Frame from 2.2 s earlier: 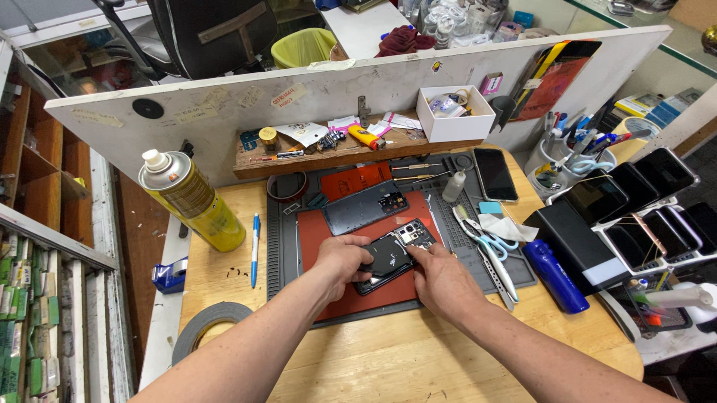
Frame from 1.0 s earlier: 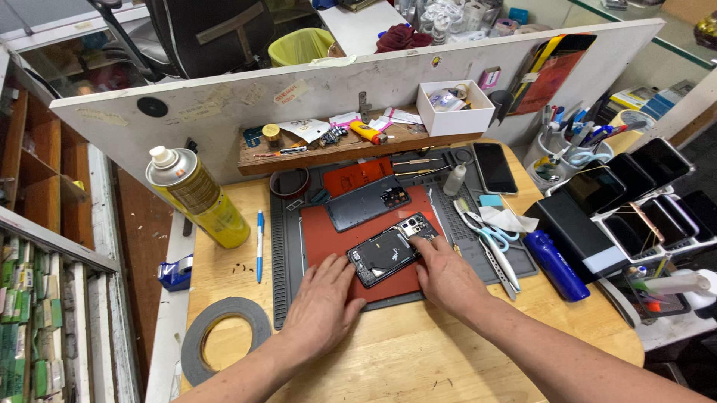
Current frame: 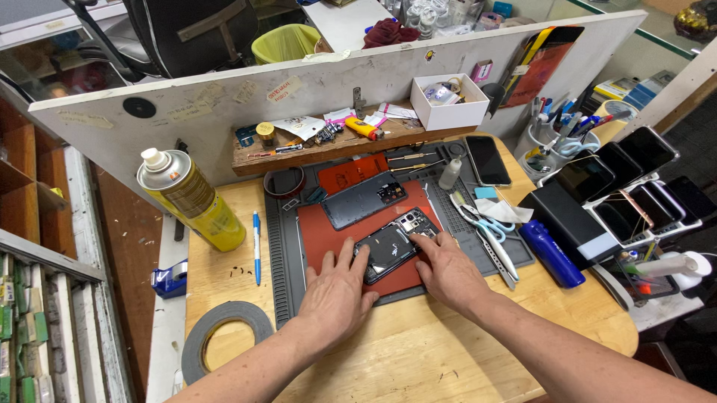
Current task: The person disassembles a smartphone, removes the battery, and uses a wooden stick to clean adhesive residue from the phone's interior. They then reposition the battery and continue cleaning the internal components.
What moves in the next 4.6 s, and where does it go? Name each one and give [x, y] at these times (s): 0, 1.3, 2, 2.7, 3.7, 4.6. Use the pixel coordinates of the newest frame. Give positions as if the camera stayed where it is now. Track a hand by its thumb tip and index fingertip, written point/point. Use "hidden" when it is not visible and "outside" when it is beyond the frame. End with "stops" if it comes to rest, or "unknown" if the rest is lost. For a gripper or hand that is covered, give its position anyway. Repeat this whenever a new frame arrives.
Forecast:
opened black smartphone: [394, 244] [394, 244] [403, 238] [407, 236] [402, 230] [402, 239]
left hand: [372, 298]/[359, 249] [381, 289]/[365, 261] [396, 273]/[388, 257] [393, 267]/[390, 258] [393, 263]/[391, 257] [384, 272]/[390, 256]
right hand: [419, 264]/[414, 235] [419, 264]/[413, 235] [424, 263]/[416, 233] [425, 264]/[418, 234] [422, 257]/[414, 227] [460, 252]/[468, 227]

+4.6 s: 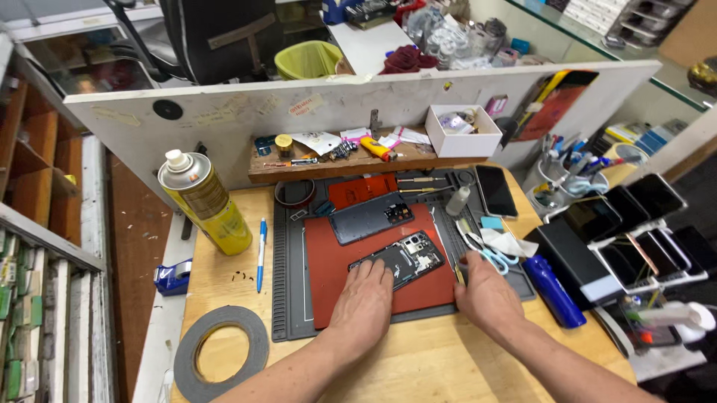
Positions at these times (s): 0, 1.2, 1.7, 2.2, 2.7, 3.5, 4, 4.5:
thin brass-colored screwdriver: [459, 274] [464, 277] [461, 253] [457, 226] [469, 227] [419, 211] [393, 214] [377, 236]
left hand: [379, 291]/[386, 276] [351, 248]/[357, 243] [359, 243]/[363, 243] [359, 246]/[358, 245] [373, 240]/[369, 242] [368, 226]/[368, 221] [360, 235]/[360, 228] [345, 259]/[343, 243]
right hand: [457, 281]/[466, 256] [477, 293]/[473, 265] [474, 257]/[469, 250] [454, 228]/[457, 222] [472, 208]/[475, 202] [424, 203]/[427, 189] [398, 206]/[393, 194] [379, 232]/[376, 222]

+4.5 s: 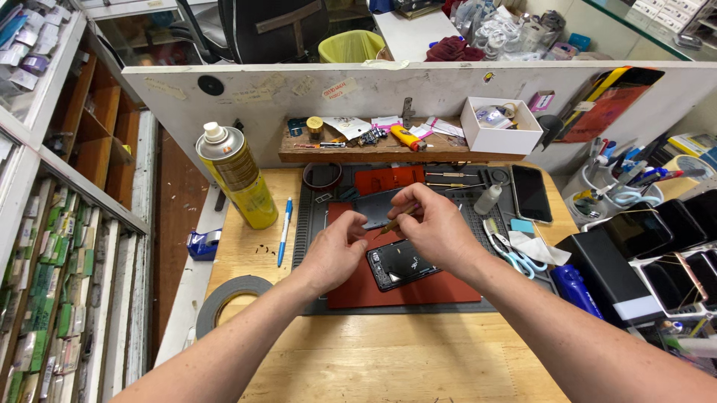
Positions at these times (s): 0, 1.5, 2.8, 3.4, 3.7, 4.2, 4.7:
thin brass-colored screwdriver: [397, 222] [370, 229] hidden hidden [395, 227] [453, 228] [452, 225]
left hand: [363, 242]/[363, 226] [376, 279]/[376, 260] [374, 278]/[377, 259] [372, 279]/[376, 261] [374, 274]/[377, 259] [363, 204]/[363, 197] [365, 202]/[364, 204]
right hand: [399, 217]/[397, 207] [369, 231]/[368, 224] [363, 229]/[375, 227] [365, 231]/[368, 223] [400, 216]/[402, 208] [459, 220]/[457, 221] [457, 217]/[455, 217]

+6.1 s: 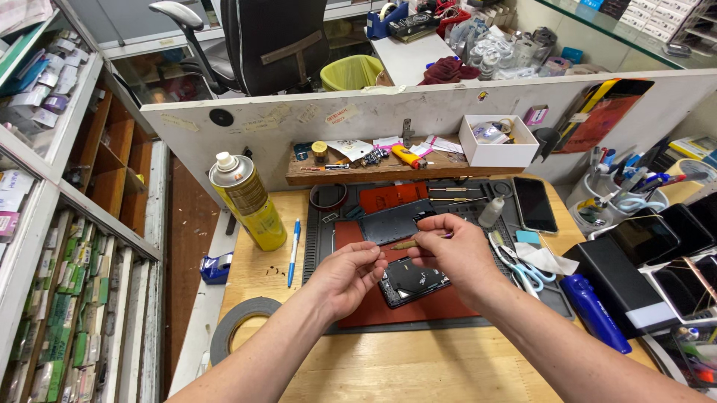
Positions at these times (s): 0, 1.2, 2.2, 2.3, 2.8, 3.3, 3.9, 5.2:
opened black smartphone: [417, 279] [406, 287] [406, 294] [404, 293] [409, 293] [407, 294] [404, 294] [419, 278]
thin brass-colored screwdriver: [411, 243] [405, 264] hidden hidden hidden hidden hidden [438, 247]
left hand: [374, 249]/[373, 245] [372, 299]/[382, 270] [372, 295]/[385, 278] [371, 294]/[385, 278] [374, 291]/[386, 278] [374, 292]/[385, 279] [375, 285]/[384, 277] [383, 234]/[382, 235]
right hand: [417, 235]/[416, 229] [413, 267]/[400, 251] [393, 264]/[394, 256] [394, 263]/[395, 258] [396, 265]/[391, 257] [391, 266]/[400, 265] [391, 264]/[392, 255] [439, 236]/[437, 236]

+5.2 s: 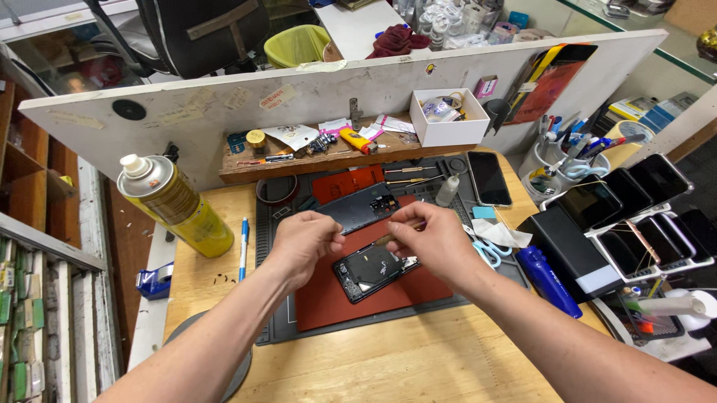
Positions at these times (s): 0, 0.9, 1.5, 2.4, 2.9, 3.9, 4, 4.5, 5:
opened black smartphone: [375, 268] [375, 268] [375, 268] [360, 266] [358, 266] [346, 270] stops
thin brass-colored screwdriver: [392, 235] [364, 224] [357, 236] [368, 257] [365, 257] hidden hidden hidden hidden
left hand: [336, 225]/[335, 226] [322, 232]/[325, 222] [333, 242]/[336, 236] [354, 294]/[332, 247] [354, 296]/[331, 248] [312, 288]/[312, 282] [313, 286]/[313, 283] [309, 279]/[307, 282] [322, 267]/[327, 260]
right hand: [392, 224]/[390, 224] [365, 212]/[362, 207] [359, 232]/[355, 218] [370, 259]/[361, 245] [370, 262]/[361, 248] [353, 266]/[352, 257] [352, 266]/[354, 256] [353, 266]/[355, 262] [346, 261]/[355, 255]

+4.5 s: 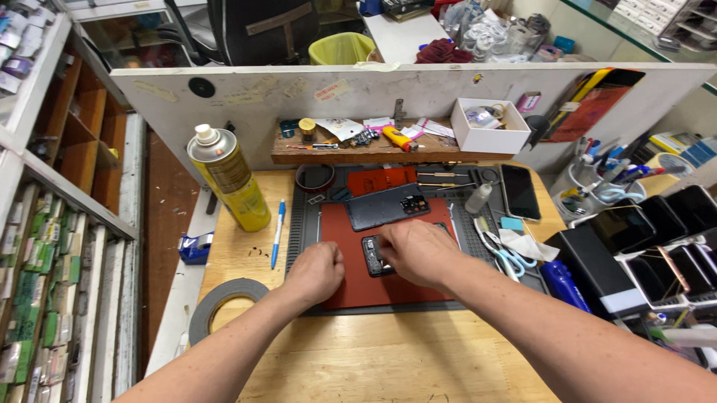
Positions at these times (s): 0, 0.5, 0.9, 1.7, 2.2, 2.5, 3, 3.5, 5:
thin brass-colored screwdriver: hidden hidden hidden hidden [394, 217] [394, 218] [392, 225] [394, 240] hidden
left hand: [340, 263]/[338, 266] [353, 254]/[358, 249] [361, 266]/[362, 255] [353, 258]/[351, 247] [356, 226]/[360, 218] [356, 227]/[359, 219] [364, 239]/[366, 230] [359, 254]/[364, 244] [363, 277]/[365, 257]
right hand: [388, 254]/[389, 250] [381, 248]/[390, 244] [383, 247]/[387, 242] [390, 245]/[387, 234] [399, 206]/[399, 197] [399, 209]/[398, 199] [396, 219]/[389, 205] [394, 247]/[384, 234] [381, 249]/[380, 238]

